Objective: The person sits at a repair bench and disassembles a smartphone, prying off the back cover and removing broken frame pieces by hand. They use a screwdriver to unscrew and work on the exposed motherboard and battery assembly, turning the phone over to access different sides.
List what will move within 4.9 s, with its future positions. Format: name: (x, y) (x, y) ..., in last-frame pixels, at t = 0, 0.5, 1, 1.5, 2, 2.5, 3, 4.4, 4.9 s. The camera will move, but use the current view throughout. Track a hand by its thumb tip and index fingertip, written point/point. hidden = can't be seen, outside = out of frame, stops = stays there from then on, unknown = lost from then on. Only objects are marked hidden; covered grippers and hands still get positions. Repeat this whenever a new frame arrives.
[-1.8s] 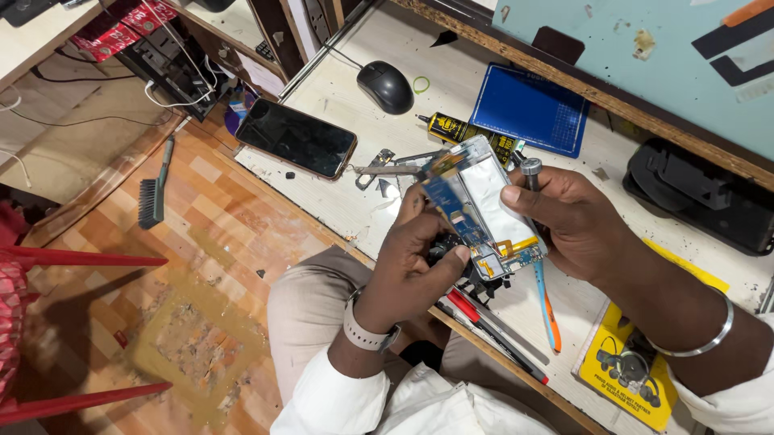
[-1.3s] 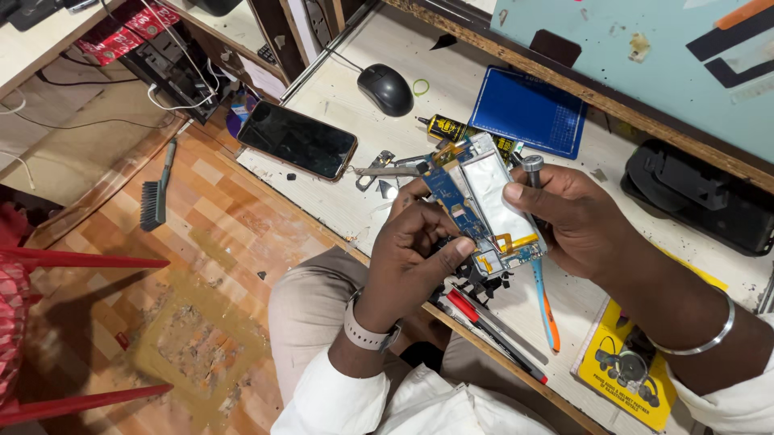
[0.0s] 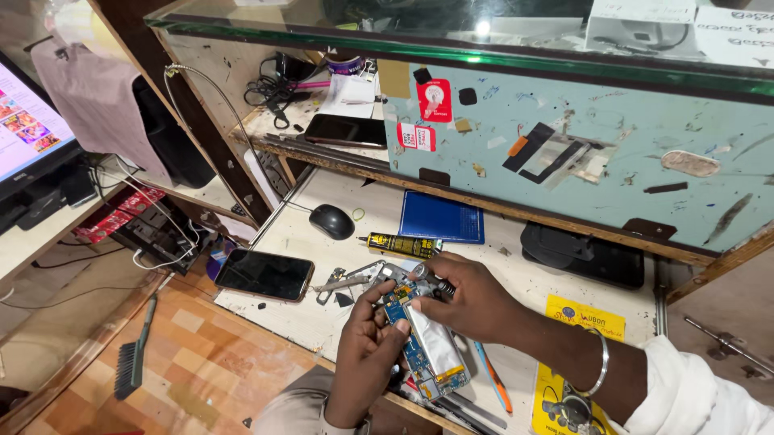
opened smartphone chassis with silver battery: (427, 342) (434, 337) (431, 331) (434, 335) (440, 343) (442, 350) (443, 353) (415, 315) (416, 314)
blue phone motherboard: (406, 338) (414, 335) (415, 326) (416, 330) (422, 341) (425, 349) (427, 351) (398, 317) (400, 316)
silver and black precision screwdriver: (439, 285) (448, 282) (454, 278) (448, 287) (452, 282) (446, 283) (449, 289) (448, 297) (443, 295)
left hand: (404, 324)/(393, 284) (408, 334)/(393, 285) (409, 328)/(392, 282) (403, 328)/(397, 285) (409, 336)/(401, 292) (418, 339)/(409, 297) (420, 341)/(415, 301) (387, 322)/(360, 279) (397, 331)/(365, 277)
right hand: (416, 305)/(412, 281) (426, 301)/(424, 280) (433, 294)/(431, 271) (426, 302)/(419, 280) (430, 304)/(425, 302) (430, 294)/(429, 308) (429, 301)/(427, 308) (431, 313)/(418, 287) (428, 311)/(412, 295)

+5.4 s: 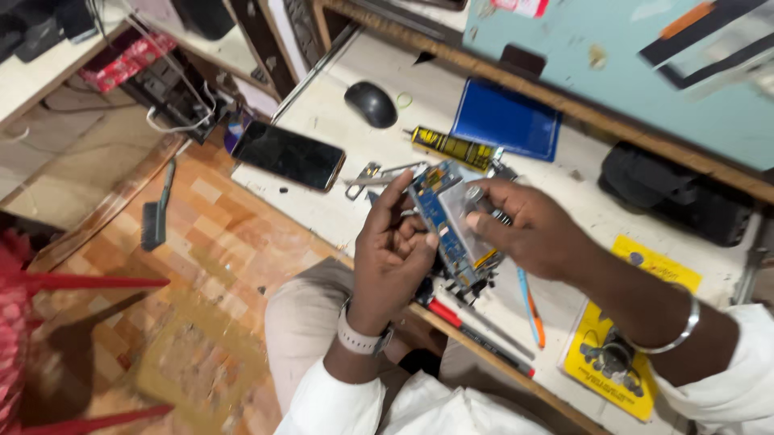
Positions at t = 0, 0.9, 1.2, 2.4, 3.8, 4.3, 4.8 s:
opened smartphone chassis with silver battery: (457, 225) (452, 223) (448, 225) (461, 219) (470, 229) (474, 229) (481, 245)
blue phone motherboard: (438, 225) (434, 224) (448, 228) (451, 300) (459, 224) (455, 223) (461, 235)
silver and black precision screwdriver: (490, 209) (483, 206) (481, 208) (497, 201) (512, 191) (515, 181) (518, 181)
left hand: (430, 242)/(405, 177) (426, 239)/(402, 172) (437, 237)/(408, 169) (452, 248)/(449, 225) (446, 251)/(426, 170) (448, 251)/(430, 171) (452, 259)/(444, 179)
right hand: (471, 222)/(453, 200) (462, 213)/(444, 212) (461, 215)/(451, 217) (472, 215)/(472, 208) (476, 218)/(476, 191) (476, 204)/(486, 179) (482, 198)/(480, 185)

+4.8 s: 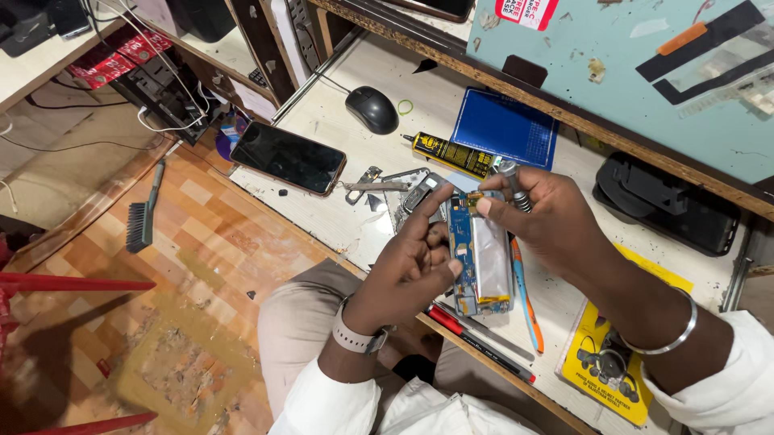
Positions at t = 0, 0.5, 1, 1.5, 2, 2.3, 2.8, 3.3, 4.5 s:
opened smartphone chassis with silver battery: (481, 254) (477, 262) (475, 266) (474, 272) (476, 276) (480, 281) (482, 284) (483, 290) (462, 245)
blue phone motherboard: (461, 243) (460, 248) (460, 251) (456, 256) (458, 258) (463, 265) (464, 269) (467, 275) (442, 233)
silver and black precision screwdriver: (518, 191) (518, 184) (519, 191) (516, 201) (516, 199) (516, 198) (520, 203) (522, 207) (493, 214)
left hand: (453, 268)/(445, 188) (460, 260)/(455, 196) (460, 265)/(457, 201) (457, 268)/(471, 217) (457, 271)/(480, 234) (461, 278)/(486, 241) (461, 282)/(486, 246) (463, 289)/(490, 254) (442, 245)/(444, 202)
right hand: (482, 207)/(480, 194) (491, 198)/(482, 195) (492, 204)/(482, 199) (494, 217)/(480, 206) (498, 220)/(486, 210) (496, 228)/(487, 215) (500, 231)/(486, 218) (503, 237)/(487, 222) (488, 227)/(487, 208)

